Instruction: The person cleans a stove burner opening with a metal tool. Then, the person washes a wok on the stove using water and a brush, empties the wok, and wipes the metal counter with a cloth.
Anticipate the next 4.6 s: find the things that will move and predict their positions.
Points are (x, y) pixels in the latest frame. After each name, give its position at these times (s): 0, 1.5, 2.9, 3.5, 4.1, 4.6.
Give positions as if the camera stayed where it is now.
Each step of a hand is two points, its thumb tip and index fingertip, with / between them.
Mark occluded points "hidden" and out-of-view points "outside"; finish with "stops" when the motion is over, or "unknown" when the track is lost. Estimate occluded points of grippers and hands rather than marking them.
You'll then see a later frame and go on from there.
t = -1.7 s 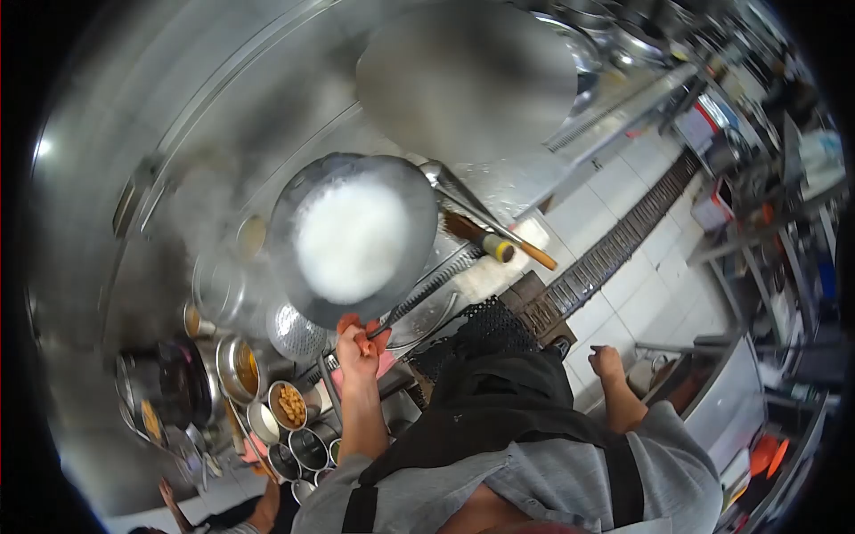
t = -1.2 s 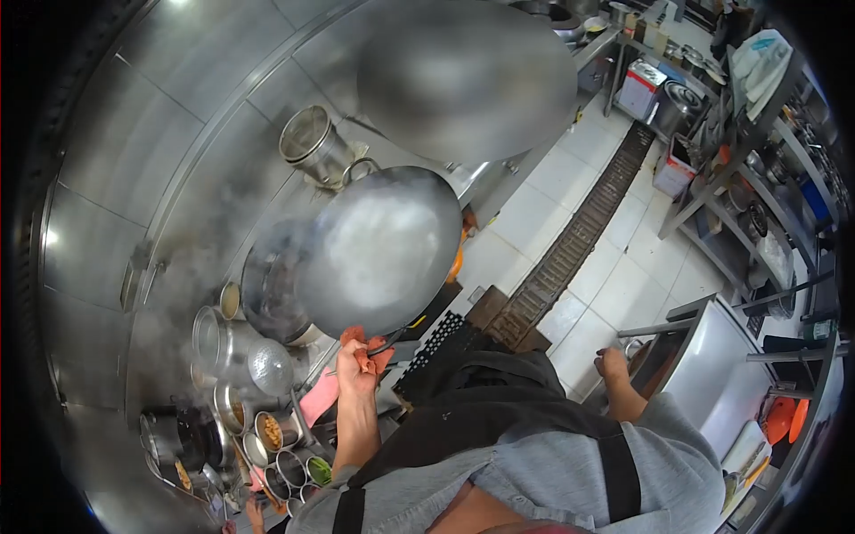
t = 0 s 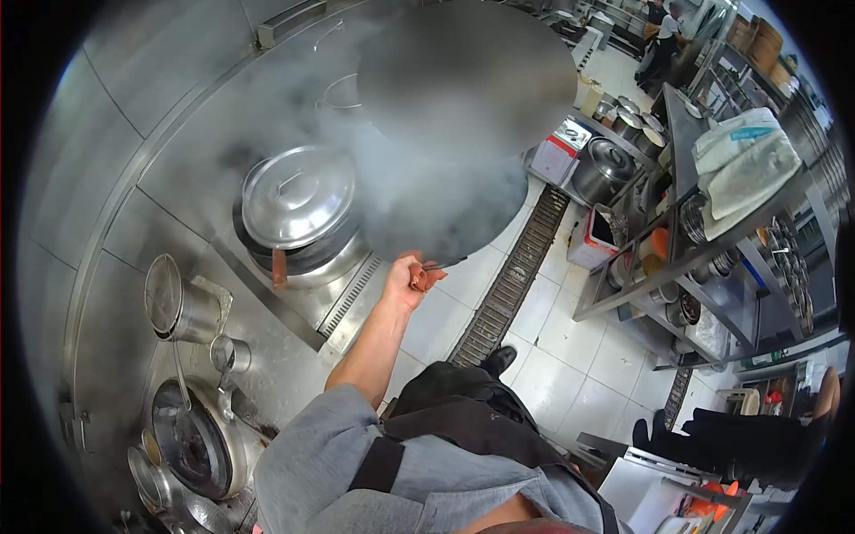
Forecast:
large black wok: (446, 198) (509, 94) (483, 98) (393, 107) (161, 406) (195, 526)
red-orange cloth: (423, 275) (490, 138) (482, 197) (380, 229) (241, 497) outside
left hand: (419, 263)/(420, 252) (488, 128)/(488, 126) (471, 191)/(476, 180) (386, 234)/(379, 216) (244, 498)/(234, 496) outside
right hand: (559, 467)/(562, 463) (599, 337)/(599, 336) (608, 331)/(606, 330) (586, 339)/(583, 335) (479, 388)/(478, 383) (471, 366)/(471, 364)

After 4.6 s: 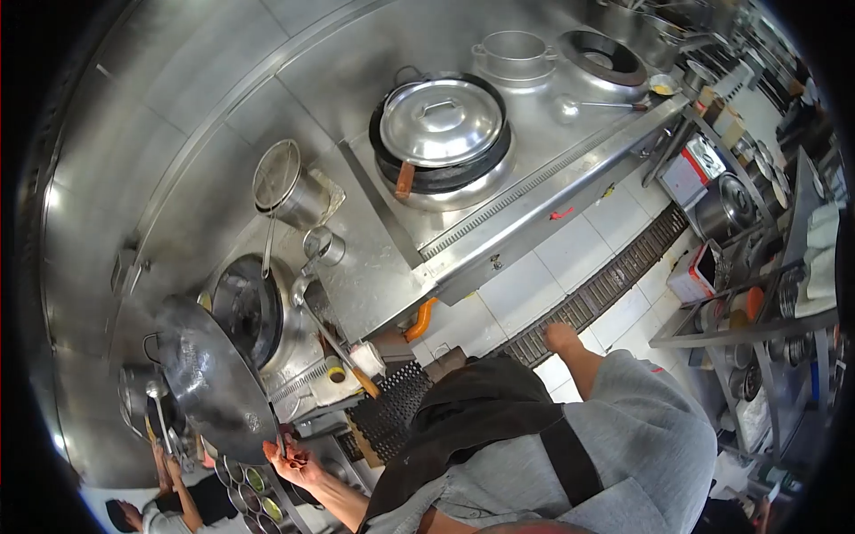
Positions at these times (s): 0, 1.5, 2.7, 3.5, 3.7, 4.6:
large black wok: (214, 380) (209, 345) hidden hidden hidden hidden
red-orange cloth: (285, 451) (228, 384) outside outside outside outside
left hand: (278, 448)/(272, 443) (225, 381)/(223, 378) outside outside outside outside
right hand: (549, 337)/(549, 336) (387, 413)/(388, 408) (292, 515)/(292, 516) (325, 460)/(326, 460) (325, 455)/(325, 457) (365, 428)/(362, 425)

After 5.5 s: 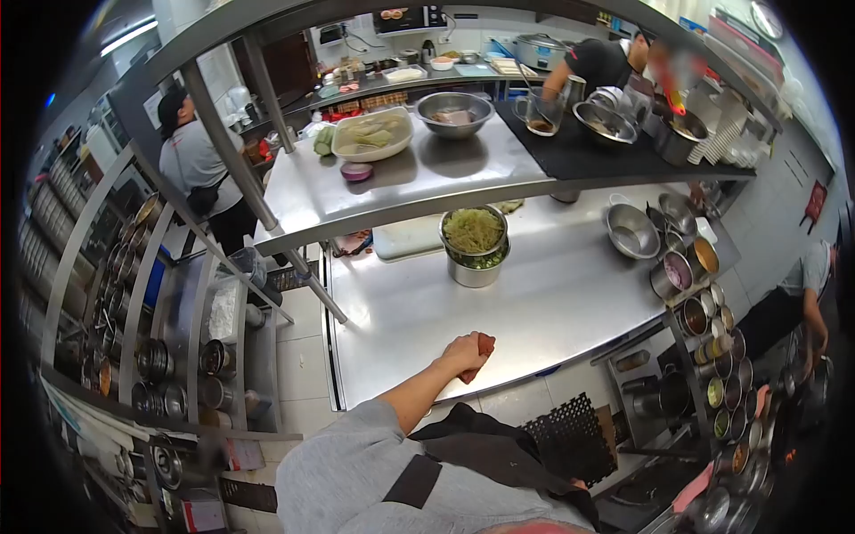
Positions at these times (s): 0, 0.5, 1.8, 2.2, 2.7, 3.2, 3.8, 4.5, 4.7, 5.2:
red-orange cloth: (477, 355) (470, 359) (465, 362) (455, 419) (418, 509) (311, 419) (355, 425) (440, 452) (461, 440) (505, 414)
left hand: (485, 356)/(476, 340) (499, 330)/(501, 302) (473, 361)/(470, 354) (466, 416)/(468, 405) (428, 498)/(450, 499) (323, 412)/(332, 409) (365, 420)/(375, 415) (436, 455)/(443, 451) (412, 444)/(417, 441) (500, 418)/(502, 416)
right hand: (564, 484)/(567, 484) (545, 474)/(549, 471) (545, 441)/(548, 439) (534, 511)/(537, 508) (510, 533)/(514, 530) (462, 499)/(467, 497) (432, 521)/(434, 517) outside outside outside

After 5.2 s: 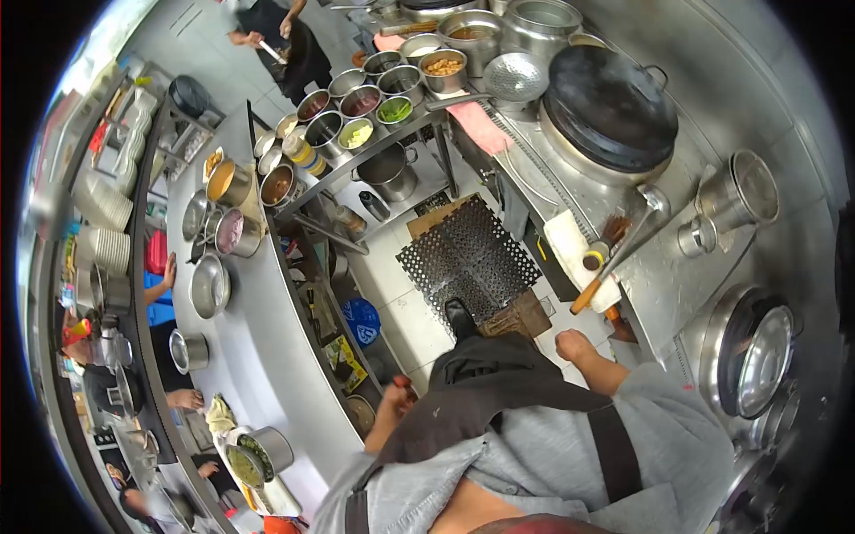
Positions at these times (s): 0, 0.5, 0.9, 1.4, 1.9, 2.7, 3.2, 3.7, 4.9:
red-orange cloth: (403, 388) (381, 291) (401, 272) (421, 193) (488, 127) stops
bamboo wok brush: (605, 243) (605, 243) (608, 231) (576, 184) (568, 184) (608, 237) stops
steel ladle with wooden handle: (621, 247) (621, 247) (621, 247) (621, 247) (621, 247) (621, 247) (621, 247) (630, 241) (553, 12)
left hand: (409, 390)/(408, 386) (388, 289)/(383, 283) (409, 276)/(402, 268) (427, 190)/(423, 185) (486, 130)/(484, 120) (565, 116)/(577, 101) (565, 136)/(579, 117) (502, 166)/(510, 160) (387, 217)/(381, 221)
right hand: (560, 342)/(560, 344) (555, 263)/(559, 257) (588, 245)/(610, 237) (599, 213)/(598, 183) (582, 202)/(579, 186) (553, 292)/(561, 291) (520, 362)/(525, 361) (585, 293)/(606, 287) (554, 13)/(552, 15)

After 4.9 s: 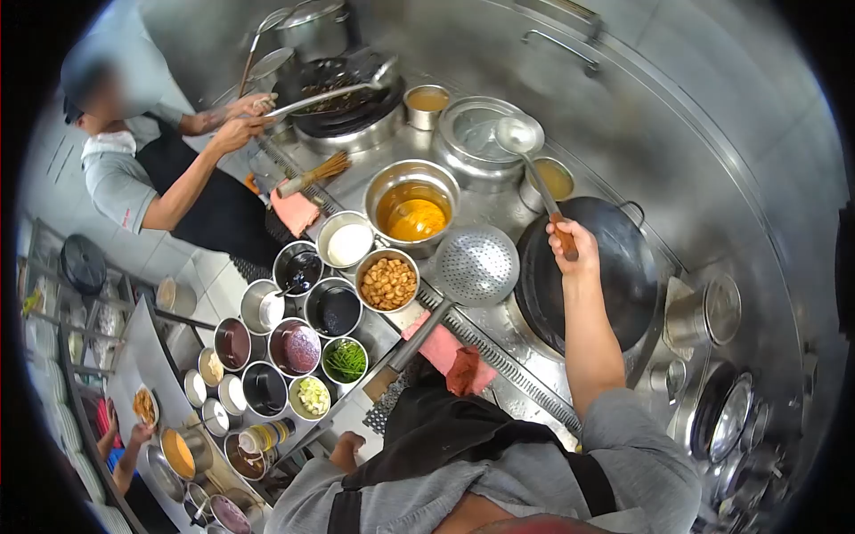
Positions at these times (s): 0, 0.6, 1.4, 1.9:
steel ladle with wooden handle: (541, 187) (627, 307) (619, 385) (619, 385)
left hand: (367, 440)/(361, 442) (423, 411)/(423, 406) (424, 242)/(423, 233) (510, 398)/(505, 409)
right hand: (563, 225)/(555, 220) (629, 371)/(630, 352) (598, 480)/(608, 472) (526, 533)/(531, 529)

